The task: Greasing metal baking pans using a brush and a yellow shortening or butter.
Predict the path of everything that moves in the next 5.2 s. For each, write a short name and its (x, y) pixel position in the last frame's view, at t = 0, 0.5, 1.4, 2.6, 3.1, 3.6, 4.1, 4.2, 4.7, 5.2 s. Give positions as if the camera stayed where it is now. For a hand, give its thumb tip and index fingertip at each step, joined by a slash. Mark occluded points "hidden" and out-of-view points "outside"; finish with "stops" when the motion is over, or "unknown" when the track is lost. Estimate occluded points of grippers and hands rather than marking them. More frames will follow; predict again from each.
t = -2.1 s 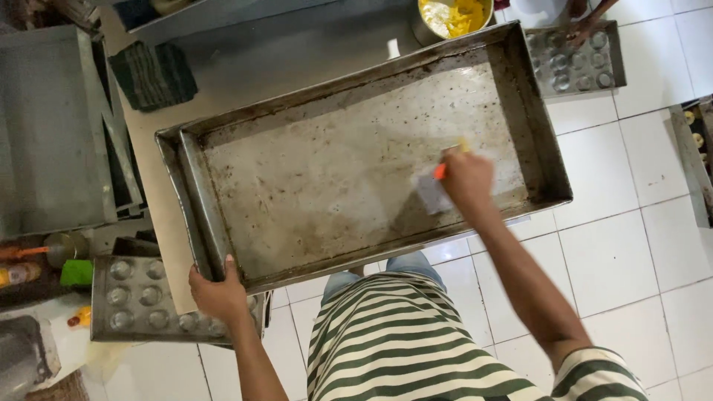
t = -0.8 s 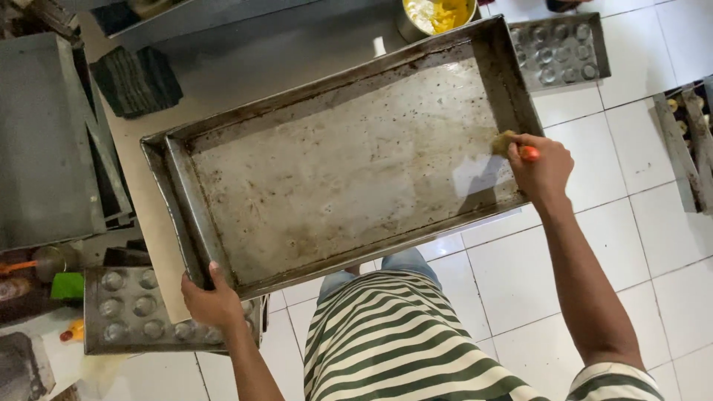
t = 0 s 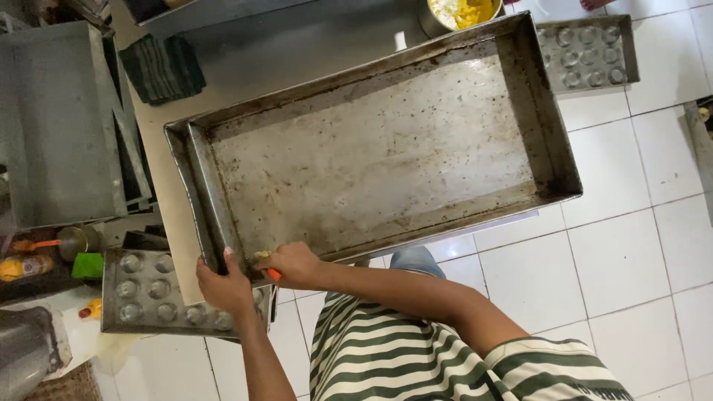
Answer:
orange-handled pastry brush: (267, 266) (465, 184) (302, 244) (543, 183) (510, 81) (342, 247) (307, 142) (290, 181) (265, 187) (330, 104)
right hand: (275, 275)/(262, 267) (461, 188)/(455, 179) (310, 255)/(306, 251) (536, 177)/(533, 179) (500, 87)/(496, 85) (352, 253)/(349, 251) (314, 157)/(315, 155) (303, 194)/(303, 192) (261, 199)/(251, 198) (329, 111)/(327, 100)

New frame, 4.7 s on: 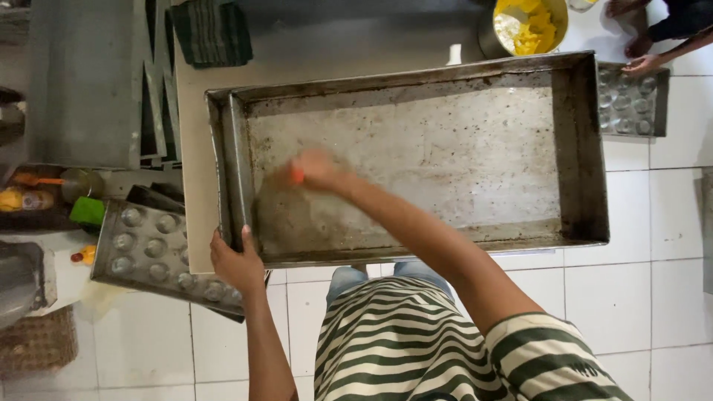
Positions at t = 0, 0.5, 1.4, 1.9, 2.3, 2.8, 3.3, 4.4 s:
orange-handled pastry brush: (294, 173) (377, 101) (430, 153) (350, 192) (539, 124) (411, 201) (485, 180) (467, 222)
right hand: (288, 184)/(278, 180) (374, 108)/(374, 97) (427, 158)/(423, 160) (355, 202)/(350, 196) (528, 125)/(529, 115) (418, 215)/(414, 206) (484, 191)/(478, 177) (465, 231)/(461, 220)

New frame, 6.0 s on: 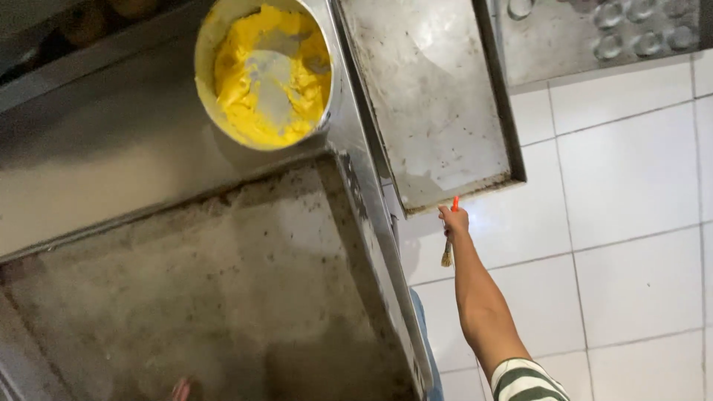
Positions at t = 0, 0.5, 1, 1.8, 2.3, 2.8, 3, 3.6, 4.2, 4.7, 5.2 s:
orange-handled pastry brush: (450, 233) (433, 227) (431, 217) (557, 332) hidden hidden hidden (423, 276) (417, 270) (464, 327) (484, 328)
rectangular metal baking pan: (429, 84) (406, 95) (409, 92) (547, 150) outside (357, 378) outside outside outside outside outside
right hand: (439, 205)/(444, 213) (434, 206)/(436, 210) (440, 190)/(445, 197) (585, 292)/(583, 302) outside outside (637, 385)/(622, 334) (400, 282)/(424, 294) (395, 276)/(416, 280) (385, 294)/(407, 291) (384, 297)/(444, 260)

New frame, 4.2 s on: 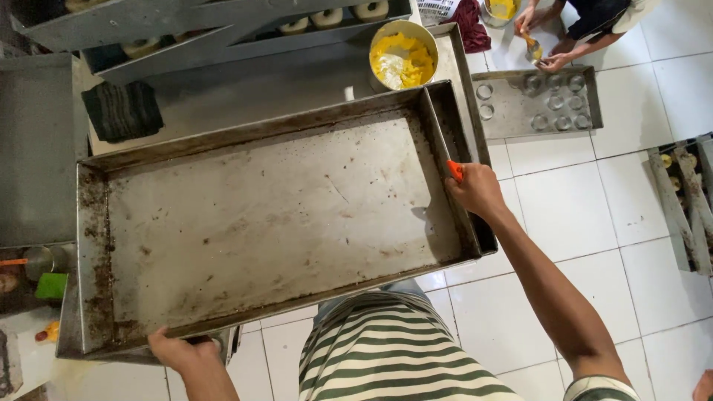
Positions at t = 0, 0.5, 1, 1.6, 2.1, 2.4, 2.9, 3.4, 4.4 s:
orange-handled pastry brush: (462, 176) (494, 195) (503, 199) (504, 195) (506, 194) (509, 195) (537, 157) (245, 275) (329, 266)
rectangular metal baking pan: (273, 221) (275, 215) (271, 215) (277, 211) (284, 211) (293, 211) (298, 205) (299, 203) (291, 206)
left hand: (161, 328)/(168, 324) (174, 328)/(188, 330) (179, 327)/(191, 333) (189, 325)/(214, 329) (197, 324)/(224, 328) (200, 321)/(230, 328) (209, 310)/(236, 307) (206, 306)/(237, 304) (203, 305)/(231, 304)
right hand: (449, 181)/(460, 184) (448, 181)/(459, 181) (444, 187)/(480, 166) (454, 183)/(478, 171) (459, 179)/(480, 171) (464, 180)/(482, 171) (532, 144)/(537, 162) (250, 276)/(244, 274) (327, 272)/(326, 270)

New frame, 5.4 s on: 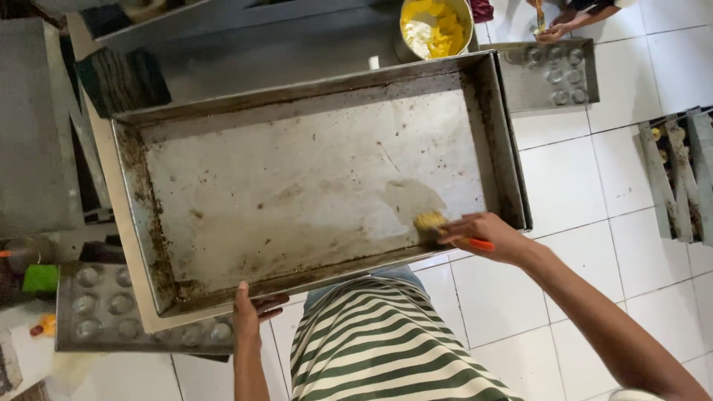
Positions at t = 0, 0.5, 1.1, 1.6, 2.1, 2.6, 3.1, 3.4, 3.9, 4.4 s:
orange-handled pastry brush: (452, 234) (461, 101) (437, 205) (286, 246) (208, 168) (203, 222) (240, 180) (320, 112) (262, 254) (435, 93)
rectangular metal baking pan: (315, 182) (315, 176) (327, 179) (338, 175) (340, 174) (335, 174) (336, 177) (334, 179) (329, 176) (325, 175)
left hand: (243, 281)/(255, 281) (244, 280)/(262, 282) (249, 277)/(271, 279) (252, 276)/(274, 278) (260, 281)/(273, 282) (257, 281)/(279, 284) (260, 282)/(278, 285) (259, 282)/(278, 284) (250, 281)/(276, 282) (251, 279)/(275, 283)
right hand: (451, 236)/(442, 232) (465, 106)/(463, 107) (444, 211)/(426, 203) (287, 259)/(278, 255) (202, 174)/(206, 176) (227, 223)/(222, 222) (247, 189)/(236, 191) (318, 121)/(311, 117) (274, 257)/(256, 252) (424, 98)/(418, 92)

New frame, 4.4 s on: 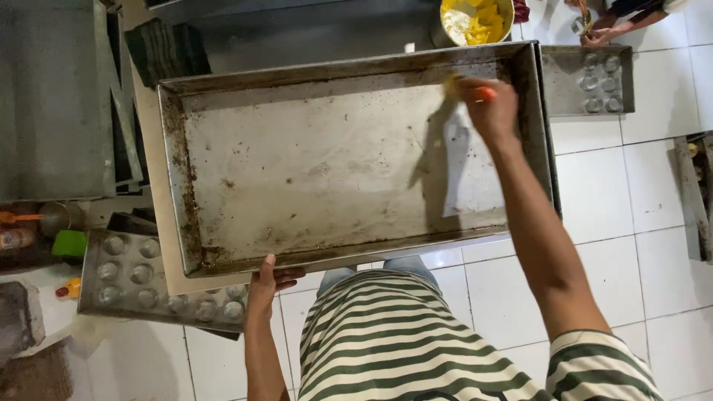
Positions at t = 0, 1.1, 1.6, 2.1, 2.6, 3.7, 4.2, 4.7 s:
orange-handled pastry brush: (470, 89) (457, 152) (413, 184) (368, 220) (474, 173) (440, 227) (509, 207) (504, 114)
rectangular metal baking pan: (351, 162) (343, 158) (341, 160) (338, 157) (336, 157) (335, 160) stops
left hand: (270, 255)/(291, 263) (261, 253)/(280, 260) (262, 252)/(280, 256) (256, 252)/(280, 257) (257, 253)/(264, 256) (259, 253)/(273, 256) (256, 254)/(267, 257) (257, 255)/(263, 259)
right hand: (458, 93)/(453, 87) (447, 162)/(445, 150) (409, 196)/(408, 191) (374, 229)/(361, 218) (469, 180)/(465, 169) (435, 232)/(430, 222) (506, 211)/(504, 202) (502, 113)/(496, 106)

